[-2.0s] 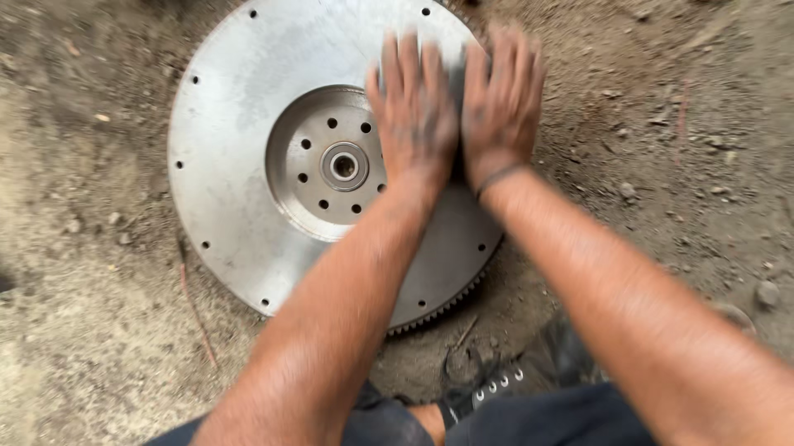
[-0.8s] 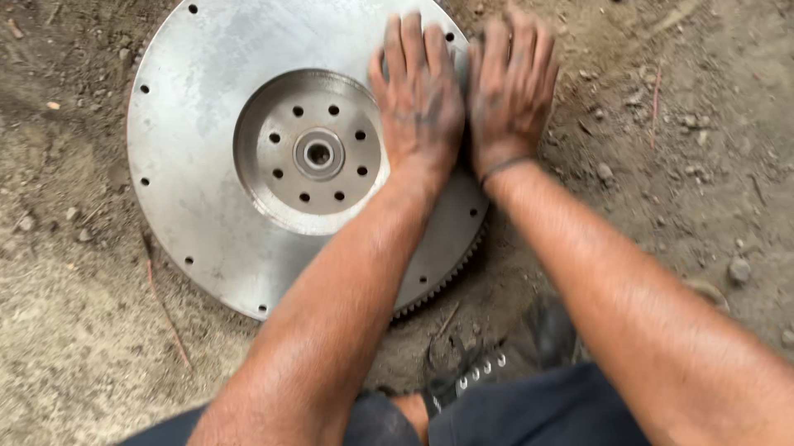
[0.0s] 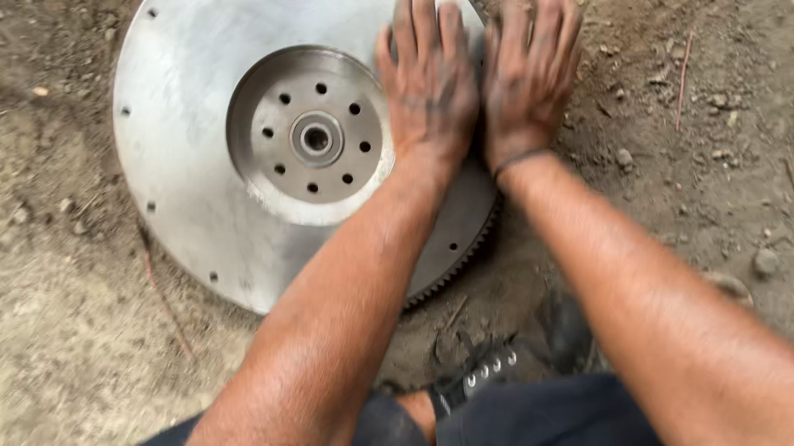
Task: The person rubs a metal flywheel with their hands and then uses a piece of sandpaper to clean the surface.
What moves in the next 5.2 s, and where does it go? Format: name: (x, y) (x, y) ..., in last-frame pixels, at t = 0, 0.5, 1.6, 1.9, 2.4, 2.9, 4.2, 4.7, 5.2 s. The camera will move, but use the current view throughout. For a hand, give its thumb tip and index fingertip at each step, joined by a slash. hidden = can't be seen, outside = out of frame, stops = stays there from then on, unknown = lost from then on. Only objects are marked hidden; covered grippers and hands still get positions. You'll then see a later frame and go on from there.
dark gray sandpaper piece: (480, 62) (437, 16) (440, 23) (432, 137) (455, 64) (447, 35) (435, 126) (431, 51) (428, 1)
left hand: (462, 40)/(445, 7) outside outside (421, 133)/(405, 94) (437, 62)/(427, 21) (426, 13)/outside (425, 115)/(396, 81) (411, 52)/(395, 7) outside
right hand: (500, 27)/(521, 8) outside unknown

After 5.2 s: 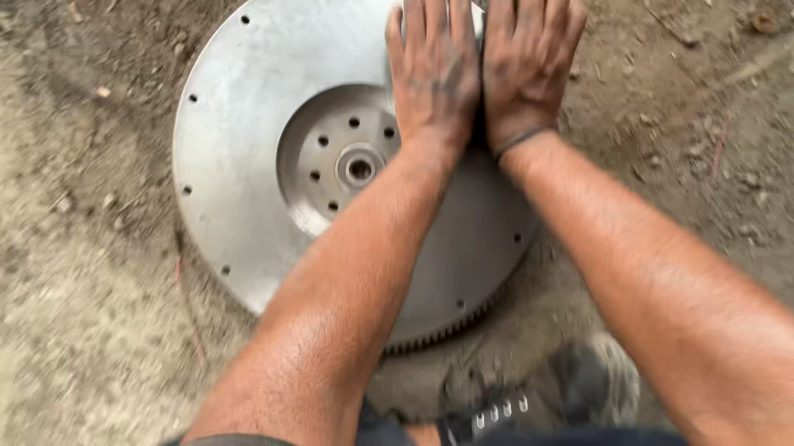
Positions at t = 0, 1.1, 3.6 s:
dark gray sandpaper piece: (480, 52) (513, 55) (479, 66)
left hand: (462, 41)/(460, 4) (497, 38)/(499, 25) (464, 46)/(464, 21)

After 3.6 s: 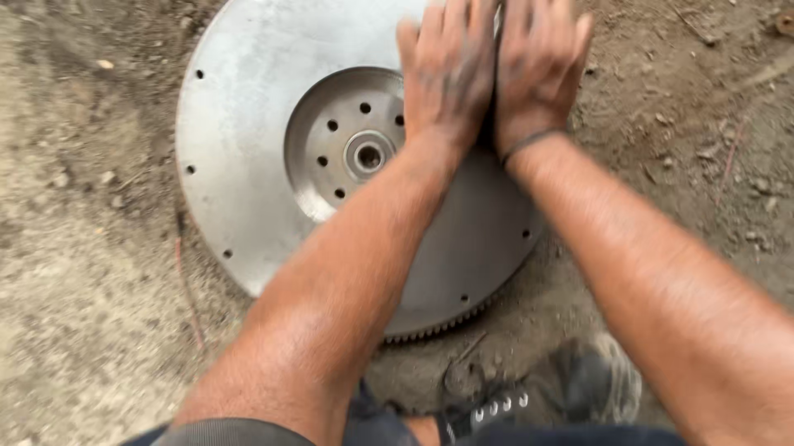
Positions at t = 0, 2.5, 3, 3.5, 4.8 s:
dark gray sandpaper piece: (495, 59) (533, 151) (527, 139) (540, 88) (534, 72)
left hand: (482, 38)/(483, 13) (524, 144)/(523, 124) (511, 125)/(514, 109) (525, 66)/(526, 50) (517, 63)/(517, 49)
right hand: (527, 34)/(523, 10) (558, 134)/(569, 106) (560, 110)/(570, 97) (570, 75)/(581, 53) (559, 71)/(578, 47)

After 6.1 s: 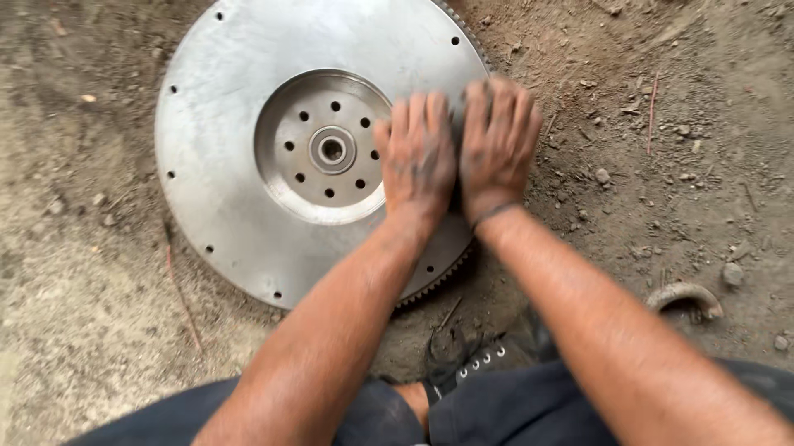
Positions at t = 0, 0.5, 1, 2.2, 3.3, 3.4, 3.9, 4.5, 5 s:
dark gray sandpaper piece: (457, 126) (438, 103) (435, 68) (464, 97) (459, 60) (458, 88) (479, 118) (479, 72) (455, 121)
left hand: (443, 123)/(440, 105) (421, 103)/(419, 86) (419, 64)/(415, 46) (447, 94)/(442, 78) (448, 39)/(438, 30) (449, 73)/(438, 65) (476, 101)/(465, 88) (465, 63)/(456, 50) (442, 120)/(439, 100)
right hand: (481, 111)/(481, 81) (467, 94)/(460, 65) (468, 54)/(460, 19) (484, 72)/(490, 55) (479, 29)/(492, 11) (474, 63)/(486, 45) (492, 88)/(511, 79) (489, 54)/(500, 40) (480, 105)/(477, 81)

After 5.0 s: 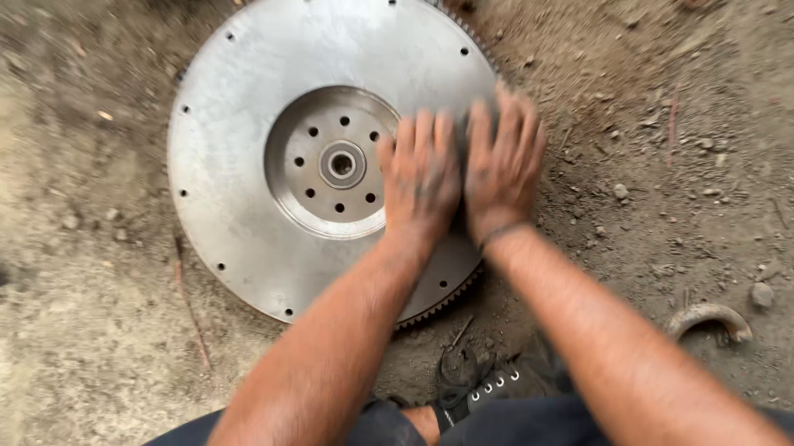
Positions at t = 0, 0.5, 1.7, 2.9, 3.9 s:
dark gray sandpaper piece: (462, 142) (465, 51) (442, 69) (456, 85) (497, 54)
right hand: (487, 125)/(484, 102) (497, 40)/(496, 12) (472, 56)/(463, 21) (478, 70)/(476, 39) (525, 45)/(526, 16)

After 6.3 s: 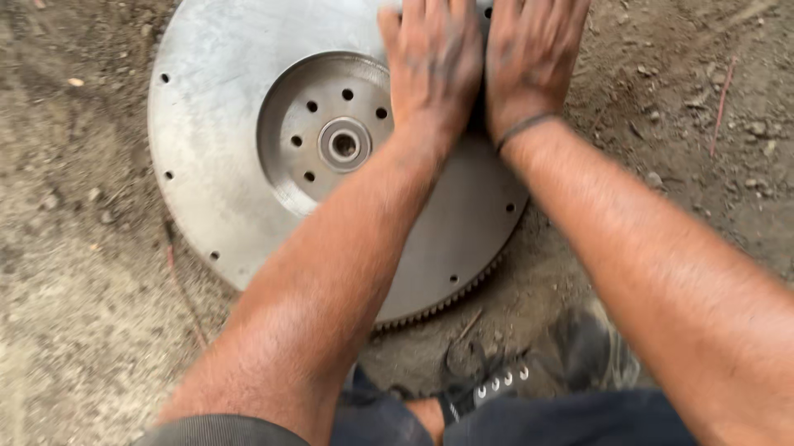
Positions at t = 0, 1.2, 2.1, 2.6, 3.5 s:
round metal flywheel: (342, 142) (349, 156) stops
dark gray sandpaper piece: (484, 40) (441, 224) (411, 252) (420, 239) (454, 186)
left hand: (465, 31)/(465, 11) (430, 216)/(390, 182) (386, 320)/(363, 215) (430, 318)/(376, 218) (447, 216)/(409, 173)

